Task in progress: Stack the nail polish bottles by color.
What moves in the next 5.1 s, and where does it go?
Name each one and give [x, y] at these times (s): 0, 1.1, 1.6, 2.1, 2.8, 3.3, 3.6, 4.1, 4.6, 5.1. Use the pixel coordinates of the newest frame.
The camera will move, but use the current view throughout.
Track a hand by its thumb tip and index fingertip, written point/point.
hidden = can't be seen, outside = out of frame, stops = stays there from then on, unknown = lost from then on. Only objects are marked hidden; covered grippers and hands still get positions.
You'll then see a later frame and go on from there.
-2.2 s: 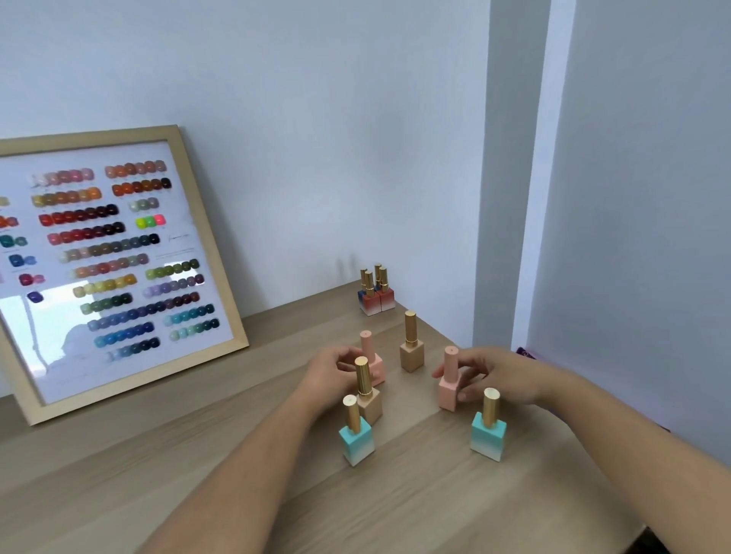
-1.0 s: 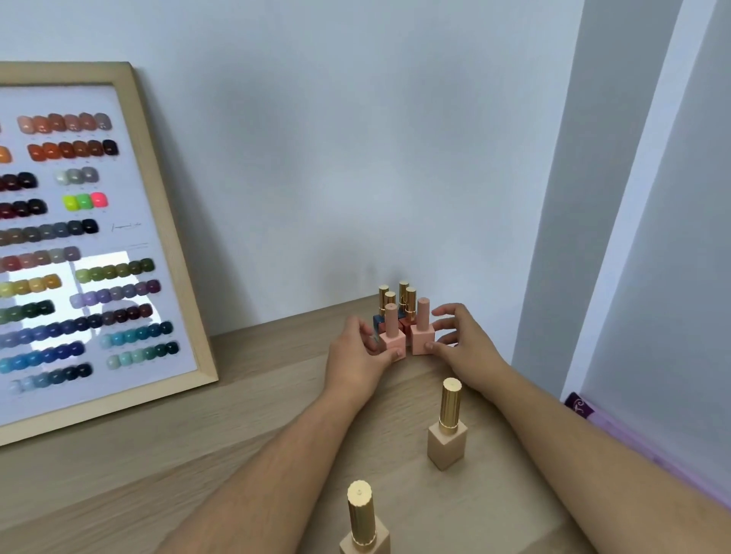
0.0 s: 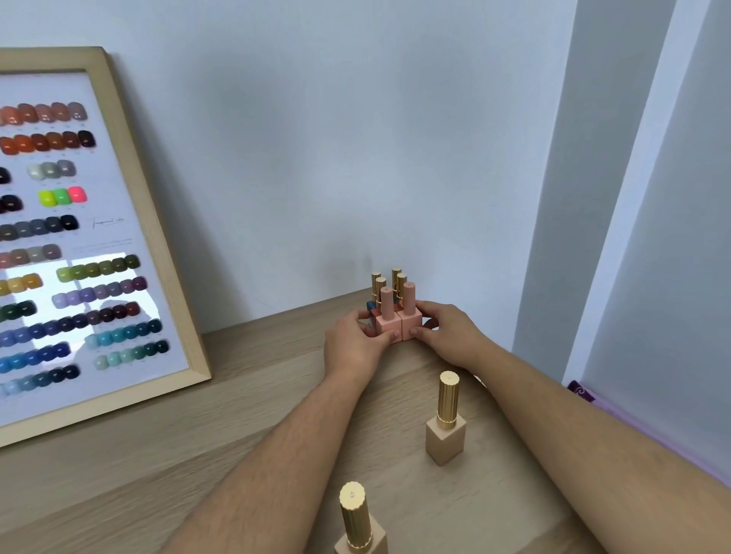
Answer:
tan nail polish bottle with gold cap: [359, 531] [359, 531] [359, 531] [365, 481] [393, 333] [395, 326] [393, 324] [391, 322] [389, 320] [388, 316]
tan nail polish bottle with gold cap: [445, 423] [445, 423] [445, 423] [440, 415] [421, 325] [419, 319] [415, 318] [415, 318] [412, 316] [408, 312]
left hand: [397, 328]/[373, 309] [372, 401]/[370, 384] outside/[358, 515] [368, 517]/[369, 490] [394, 346]/[391, 332] [398, 340]/[389, 339] [401, 339]/[388, 341] [401, 338]/[389, 338] [400, 334]/[386, 336] [398, 331]/[385, 332]
right hand: [411, 327]/[402, 301] [458, 357]/[439, 335] [474, 455]/[455, 403] [445, 439]/[428, 405] [426, 333]/[419, 322] [423, 335]/[425, 318] [430, 332]/[429, 313] [427, 332]/[415, 316] [427, 330]/[413, 317] [422, 325]/[408, 314]

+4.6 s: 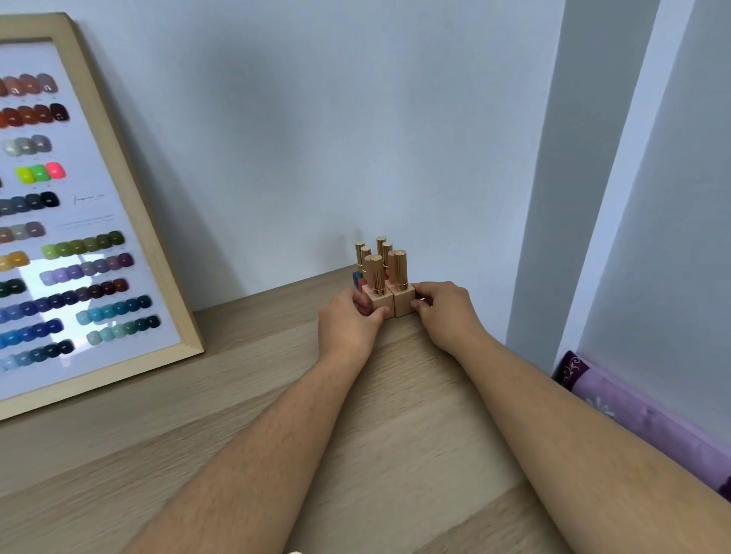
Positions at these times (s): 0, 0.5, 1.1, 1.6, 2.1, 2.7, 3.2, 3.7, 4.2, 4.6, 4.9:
teal nail polish bottle with gold cap: outside outside outside outside outside [361, 419] [385, 310] [387, 307] [386, 301] stops
teal nail polish bottle with gold cap: outside outside outside outside outside [488, 407] [439, 299] [416, 297] [408, 296] stops
left hand: [388, 305]/[374, 306] [386, 302]/[372, 303] [383, 307]/[365, 306] [292, 383]/[298, 378] outside [374, 441]/[366, 407] [395, 320]/[380, 298] [395, 316]/[378, 294] [392, 312]/[374, 301] stops
right hand: [416, 300]/[402, 288] [411, 296]/[397, 285] [416, 295]/[413, 278] [542, 366]/[522, 354] outside [489, 432]/[487, 408] [437, 307]/[437, 291] [417, 304]/[413, 288] stops

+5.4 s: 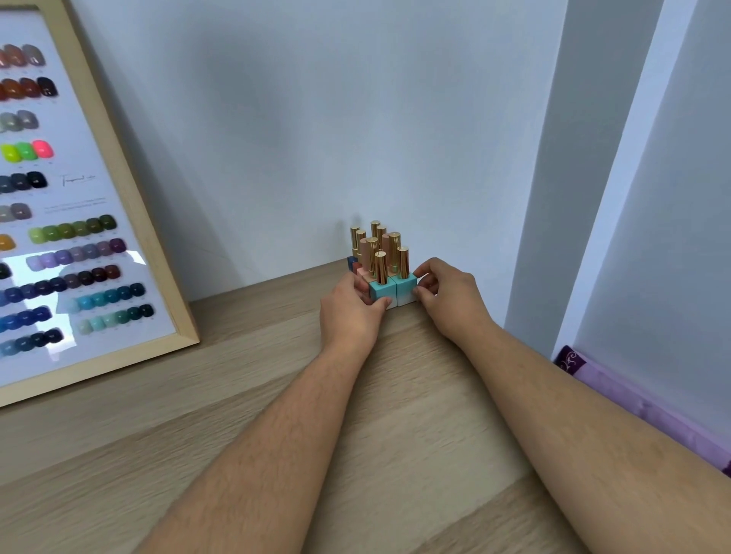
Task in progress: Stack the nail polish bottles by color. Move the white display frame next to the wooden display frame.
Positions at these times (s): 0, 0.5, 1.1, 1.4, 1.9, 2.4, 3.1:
left hand: [390, 295]/[373, 289] [386, 301]/[370, 296] [94, 368]/[61, 371] outside unknown
right hand: [418, 285]/[414, 273] [416, 289]/[417, 271] [158, 373]/[166, 357] outside outside outside outside

